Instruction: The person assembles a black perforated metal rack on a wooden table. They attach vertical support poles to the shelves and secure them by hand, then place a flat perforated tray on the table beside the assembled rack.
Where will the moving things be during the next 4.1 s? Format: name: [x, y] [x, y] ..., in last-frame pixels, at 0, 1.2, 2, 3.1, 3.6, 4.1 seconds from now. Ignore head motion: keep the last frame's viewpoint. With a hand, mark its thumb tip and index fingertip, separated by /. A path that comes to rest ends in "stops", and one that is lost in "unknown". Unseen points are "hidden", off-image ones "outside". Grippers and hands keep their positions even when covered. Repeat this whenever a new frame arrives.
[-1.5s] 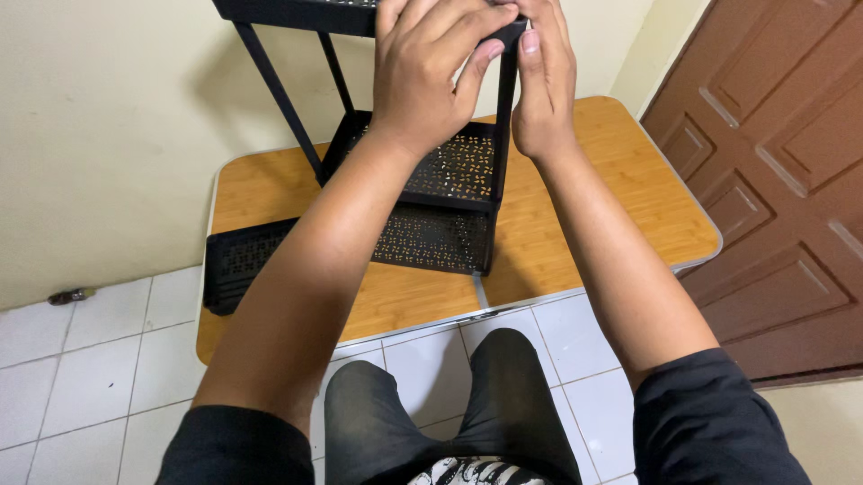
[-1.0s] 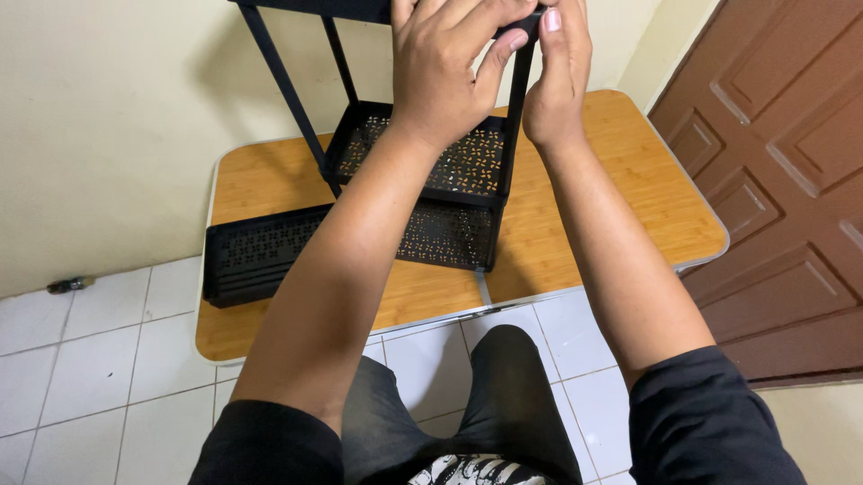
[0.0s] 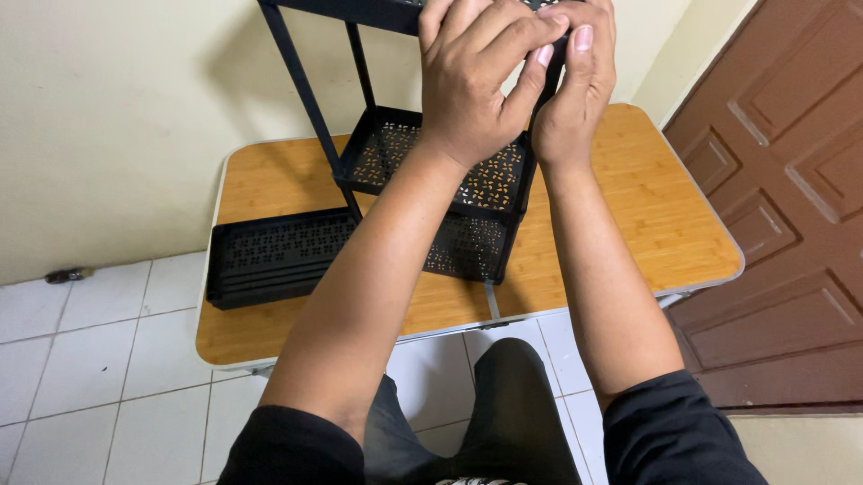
left hand: [548, 43]/[558, 27] [549, 35]/[549, 26] [543, 39]/[545, 20] [532, 45]/[553, 14] [532, 44]/[541, 23] unknown

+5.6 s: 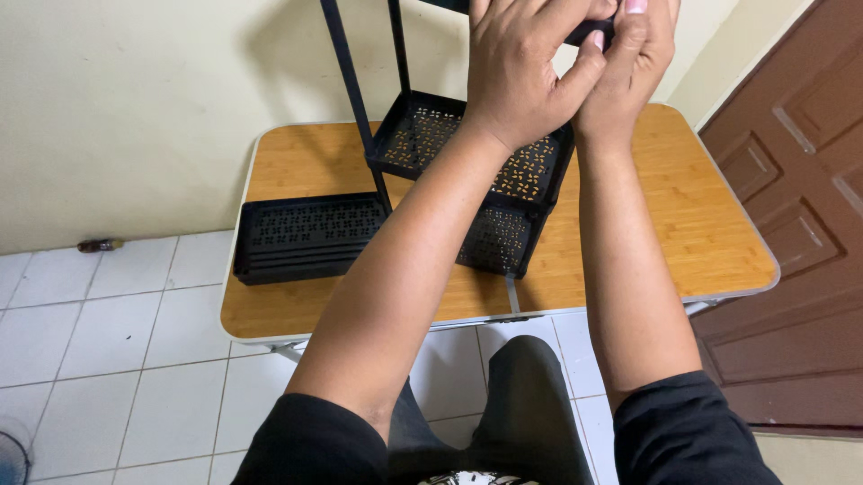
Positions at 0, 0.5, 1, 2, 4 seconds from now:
black three-tier perforated rack: [469, 148] [465, 151] [470, 151] [491, 155] [492, 157]
left hand: [597, 38]/[602, 10] [613, 34]/[601, 13] [640, 45]/[603, 17] [559, 45]/[536, 10] [553, 19]/[547, 6]
right hand: [640, 4]/[616, 19] outside outside outside [551, 73]/outside

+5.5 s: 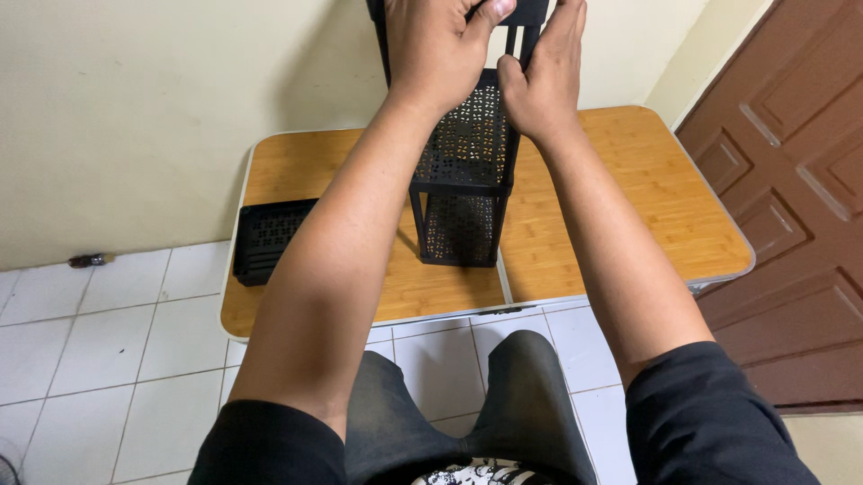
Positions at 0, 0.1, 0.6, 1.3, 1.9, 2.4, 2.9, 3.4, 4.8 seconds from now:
black three-tier perforated rack: [465, 135] [467, 135] [465, 127] [459, 131] [457, 127] [457, 129] [461, 130] [465, 125] [451, 105]
left hand: outside/[503, 4] [513, 2]/[499, 11] outside [518, 5]/outside [516, 9]/outside [516, 15]/outside [517, 18]/outside [474, 33]/outside outside
right hand: [521, 62]/outside [522, 61]/outside outside outside/[551, 12] outside outside/[536, 13] outside/[520, 6] outside/[542, 7] outside/[525, 6]

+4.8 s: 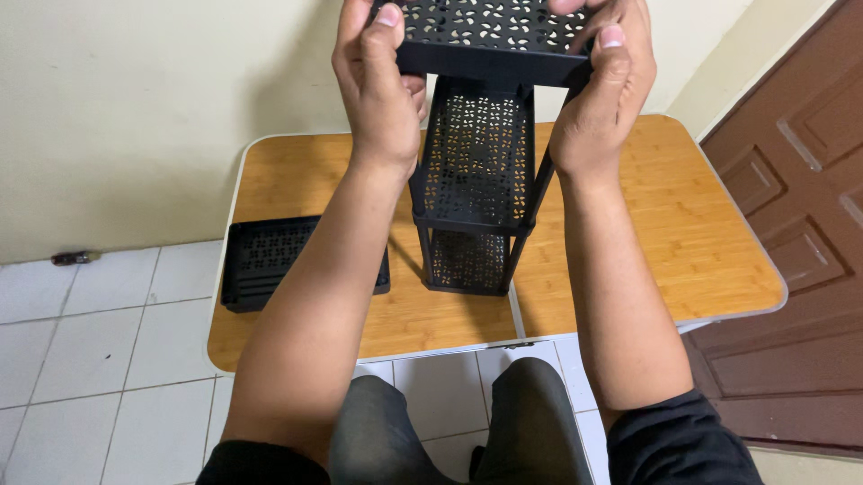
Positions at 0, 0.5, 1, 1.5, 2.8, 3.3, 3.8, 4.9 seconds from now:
black three-tier perforated rack: [476, 156] [473, 158] [486, 167] [486, 170] [479, 169] [475, 165] [491, 166] [492, 181]
left hand: [388, 14]/outside [388, 9]/[409, 26] outside/[412, 28] [399, 3]/[422, 17] outside/[413, 19] outside/[430, 7] outside outside
right hand: [619, 30]/[576, 46] [624, 26]/[582, 53] [628, 26]/[600, 52] [630, 24]/[596, 51] [625, 18]/[592, 42] [652, 11]/[605, 33] [667, 7]/[622, 30] [655, 18]/[629, 23]

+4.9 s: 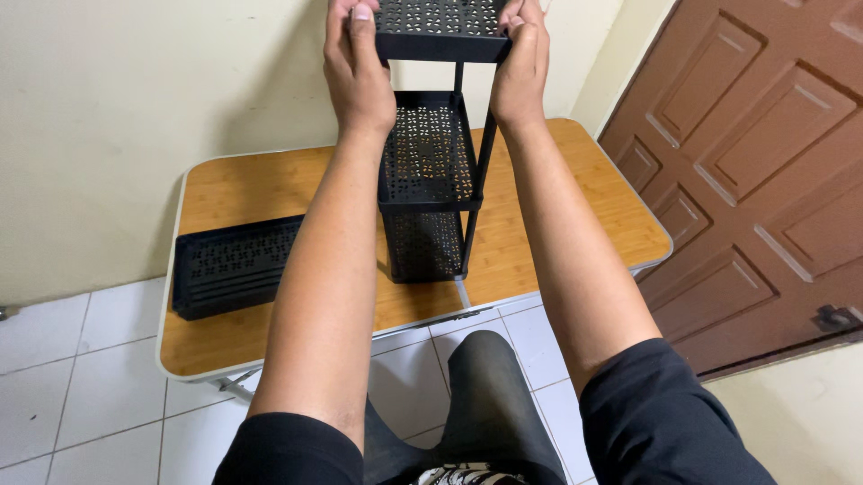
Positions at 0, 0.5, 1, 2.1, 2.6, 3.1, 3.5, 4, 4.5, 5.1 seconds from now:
black three-tier perforated rack: [426, 151] [429, 154] [428, 153] [425, 155] [425, 156] [429, 157] [437, 151] [435, 158] [447, 157] [451, 164]
left hand: [355, 6]/[377, 5] [354, 18]/[373, 15] [352, 23]/[374, 19] [351, 27]/[374, 23] [350, 26]/[373, 20] [354, 25]/[378, 21] [377, 9]/outside [480, 84]/[477, 34] [496, 89]/[451, 54] [430, 86]/[399, 61]
right hand: [521, 24]/[506, 29] [520, 22]/[503, 29] [512, 20]/[502, 32] [511, 29]/[505, 40] [509, 29]/[503, 42] [518, 34]/[496, 32] [522, 32]/[503, 37] [501, 37]/[493, 34] [516, 24]/outside [578, 8]/outside

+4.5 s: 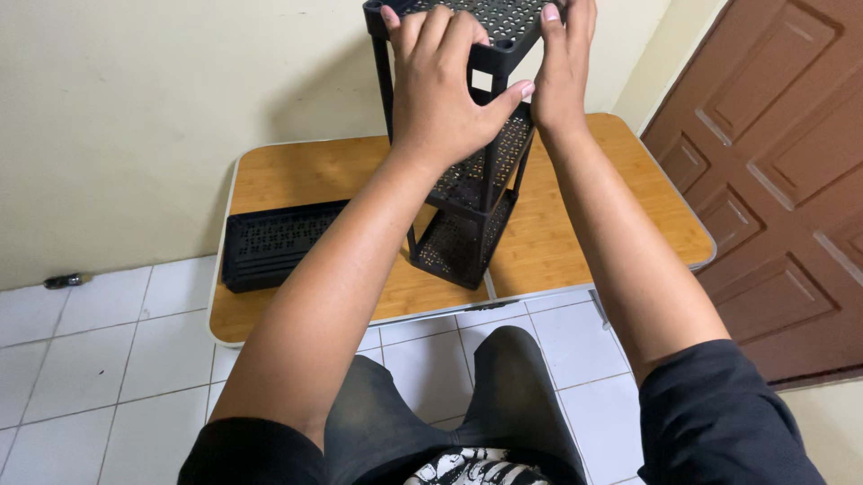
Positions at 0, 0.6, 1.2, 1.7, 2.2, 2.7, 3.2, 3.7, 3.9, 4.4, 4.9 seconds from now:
black three-tier perforated rack: [472, 154] [477, 160] [464, 159] [460, 158] [457, 158] [441, 159] [444, 158] [446, 153] [443, 153] [454, 147] [455, 150]
left hand: [526, 84]/[482, 47] [458, 80]/[428, 54] [391, 75]/[371, 27] [361, 64]/outside [482, 83]/outside [422, 67]/outside [472, 47]/[457, 18] [430, 47]/[427, 10] [424, 43]/[418, 23] [423, 4]/outside [420, 1]/outside
right hand: [552, 17]/outside [620, 2]/outside outside/[602, 13] [614, 28]/[612, 5] [601, 24]/outside [503, 69]/[536, 20] [461, 63]/[488, 12] [435, 55]/[455, 9] [427, 56]/[449, 14] [501, 9]/[514, 10] [529, 4]/[537, 36]

